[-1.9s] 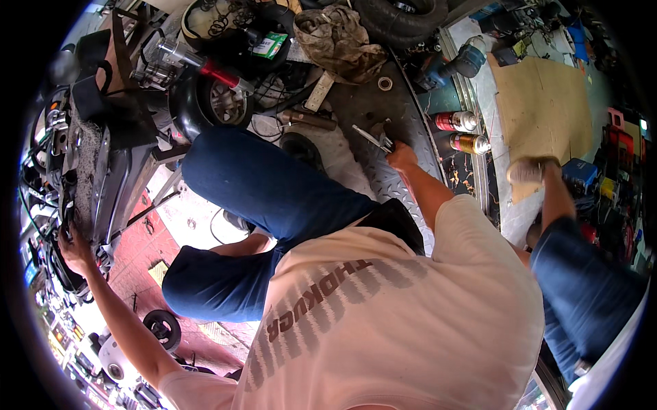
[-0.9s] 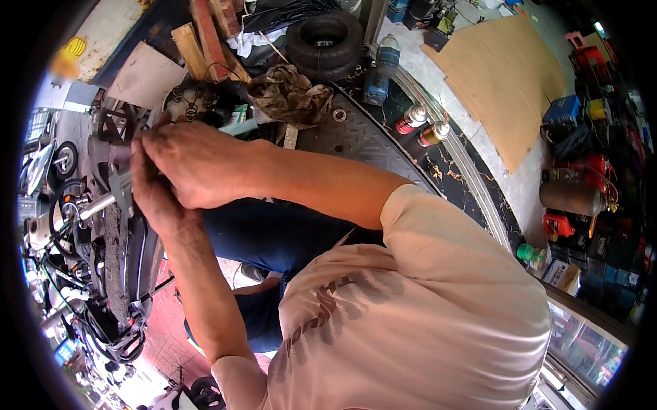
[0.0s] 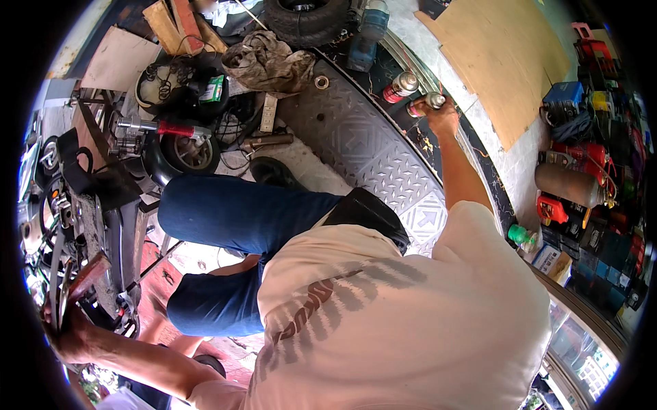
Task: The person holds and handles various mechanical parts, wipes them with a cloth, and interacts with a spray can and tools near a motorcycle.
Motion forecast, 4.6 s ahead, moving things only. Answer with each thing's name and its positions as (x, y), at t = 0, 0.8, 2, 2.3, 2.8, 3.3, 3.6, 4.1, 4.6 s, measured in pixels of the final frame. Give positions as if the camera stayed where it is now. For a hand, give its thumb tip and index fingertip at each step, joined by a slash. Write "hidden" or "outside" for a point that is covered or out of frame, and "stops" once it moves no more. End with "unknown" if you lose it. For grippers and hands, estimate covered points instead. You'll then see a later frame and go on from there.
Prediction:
bunch of hand tools (hammer, caliper, L-shaped wrench): (68, 289) (114, 229) (139, 317) (164, 352) (154, 345) (132, 309) (130, 308) (132, 313) (135, 305)
yellow spray can: (425, 105) (69, 124) (345, 44) (334, 34) (338, 38) (343, 42) stops
dirty brown rag: (267, 64) (267, 64) (267, 64) (267, 64) (303, 74) (363, 97) (397, 158) (407, 122) (409, 115)

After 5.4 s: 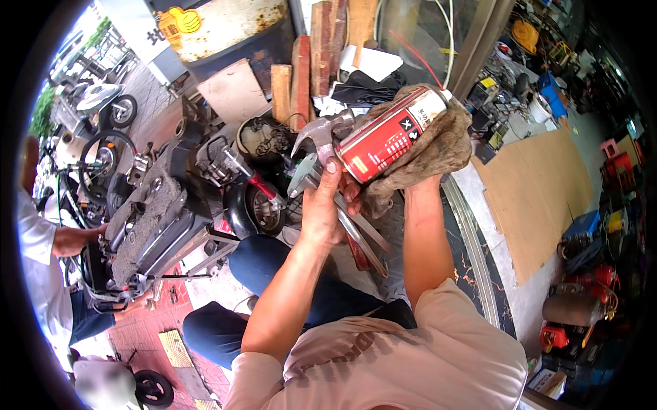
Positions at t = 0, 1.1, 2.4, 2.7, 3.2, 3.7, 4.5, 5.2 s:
bunch of hand tools (hammer, caliper, L-shaped wrench): (341, 205) (305, 201) (328, 217) (319, 212) (304, 197) (266, 157) hidden (333, 92)
red spray can: (392, 133) (329, 129) (339, 147) (332, 136) (314, 128) (243, 88) hidden (369, 9)
dirty brown rag: (429, 149) (360, 176) (411, 145) (392, 146) (391, 163) (422, 142) (421, 227) (413, 231)
left hand: (330, 161)/(344, 167) (295, 158)/(304, 148) (298, 160)/(332, 174) (285, 156)/(311, 161) (296, 164)/(310, 163) (266, 134)/(285, 134) unknown
right hand: (442, 123)/(423, 102) (323, 180)/(329, 139) (392, 81)/(371, 73) (377, 111)/(371, 100) (354, 117)/(362, 101) (349, 106)/(350, 96) (389, 35)/(394, 63) (577, 260)/(562, 262)

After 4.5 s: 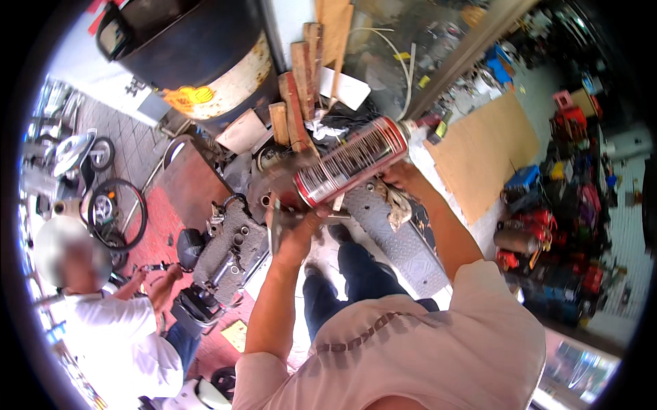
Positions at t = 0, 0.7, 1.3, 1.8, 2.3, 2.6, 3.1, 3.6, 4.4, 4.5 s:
bunch of hand tools (hammer, caliper, L-shaped wrench): (287, 213) (381, 219) (529, 142) (474, 81) hidden hidden hidden (491, 30) (475, 62) (472, 54)
red spray can: (351, 161) (378, 154) (557, 144) (554, 77) outside hidden hidden hidden hidden hidden
left hand: (326, 211)/(313, 195) (362, 172)/(376, 174) (533, 128)/(531, 138) (483, 89)/(471, 88) (466, 153)/(463, 155) (483, 145)/(483, 150) (506, 150)/(505, 153) (478, 17)/(479, 20) (468, 54)/(470, 57) (465, 45)/(467, 49)
right hand: (386, 166)/(383, 157) (474, 229)/(469, 228) (569, 142)/(568, 140) (566, 77)/(563, 75) outside unknown

